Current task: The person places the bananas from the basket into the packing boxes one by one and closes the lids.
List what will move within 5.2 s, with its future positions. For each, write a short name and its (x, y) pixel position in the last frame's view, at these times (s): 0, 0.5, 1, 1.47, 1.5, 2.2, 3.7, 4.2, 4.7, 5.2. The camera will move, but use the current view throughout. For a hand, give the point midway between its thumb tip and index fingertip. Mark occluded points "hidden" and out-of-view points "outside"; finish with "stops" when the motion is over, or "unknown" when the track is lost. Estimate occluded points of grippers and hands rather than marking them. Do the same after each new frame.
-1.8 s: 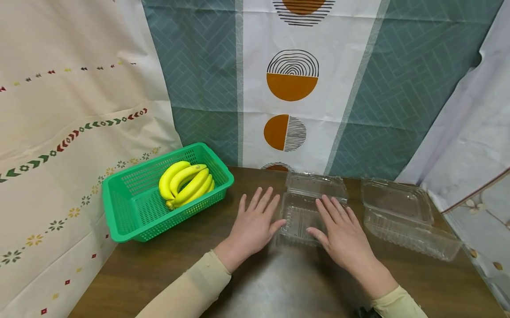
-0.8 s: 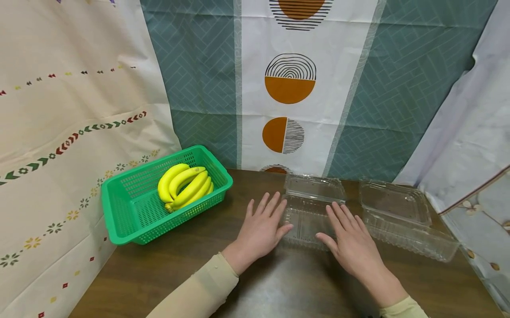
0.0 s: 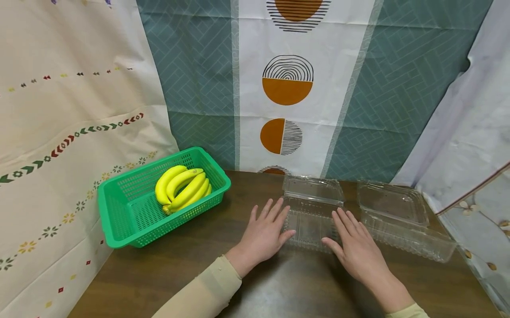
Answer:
clear plastic clamshell box: (312, 213) (312, 213) (312, 213) (312, 213) (312, 213) (310, 213) hidden (294, 212) (291, 211) (287, 211)

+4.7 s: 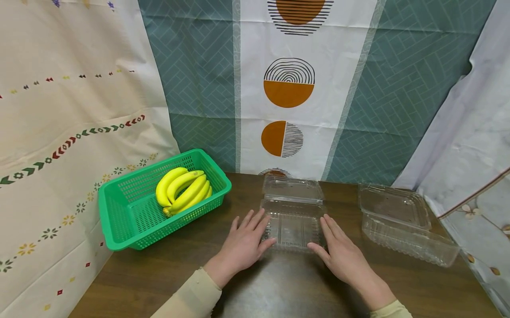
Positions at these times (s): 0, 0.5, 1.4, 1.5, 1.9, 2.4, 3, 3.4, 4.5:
clear plastic clamshell box: (292, 214) (288, 213) (281, 213) (280, 213) stops

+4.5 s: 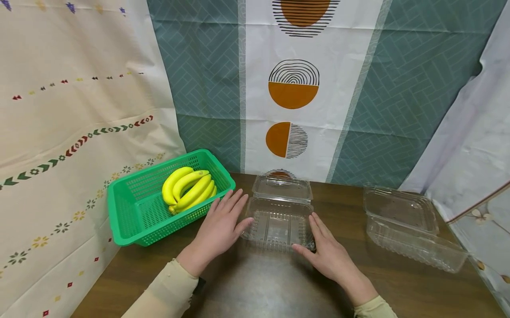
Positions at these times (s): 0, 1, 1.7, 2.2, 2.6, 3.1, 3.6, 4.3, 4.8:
left hand: (246, 209) (222, 191) (211, 186) (203, 183) (199, 182) (195, 183) (194, 187) (195, 190) (195, 192)

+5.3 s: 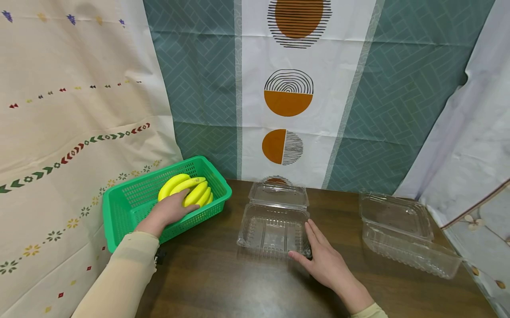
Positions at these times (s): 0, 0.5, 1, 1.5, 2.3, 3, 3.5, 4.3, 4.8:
bunch of three yellow bananas: (197, 196) (197, 196) (197, 196) (196, 196) (194, 197) (194, 191) (195, 186) (201, 180) (210, 180)
left hand: (192, 199) (191, 201) (190, 201) (190, 199) (190, 195) (188, 187) (189, 183) (194, 178) (204, 178)

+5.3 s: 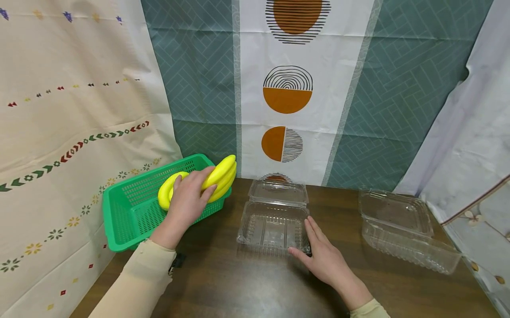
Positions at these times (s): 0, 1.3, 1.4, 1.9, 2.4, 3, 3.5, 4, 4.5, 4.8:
bunch of three yellow bananas: (218, 180) (239, 187) (242, 188) (248, 191) (255, 196) (265, 203) (272, 209) (279, 215) (282, 221) (282, 223)
left hand: (212, 178) (236, 186) (238, 187) (243, 190) (251, 195) (262, 202) (269, 209) (275, 214) (278, 219) (278, 221)

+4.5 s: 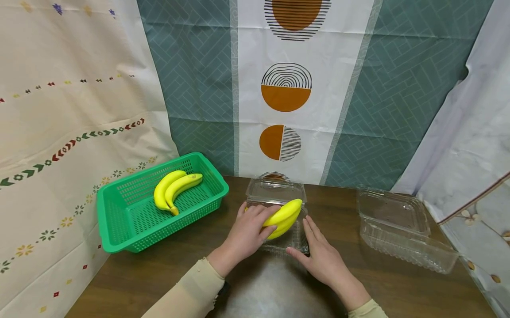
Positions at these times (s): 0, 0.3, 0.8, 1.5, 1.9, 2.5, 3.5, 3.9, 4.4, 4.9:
left hand: (276, 219) (276, 220) (277, 223) (277, 223) (276, 223) (275, 221) (275, 220) (274, 219) (269, 215) (262, 209)

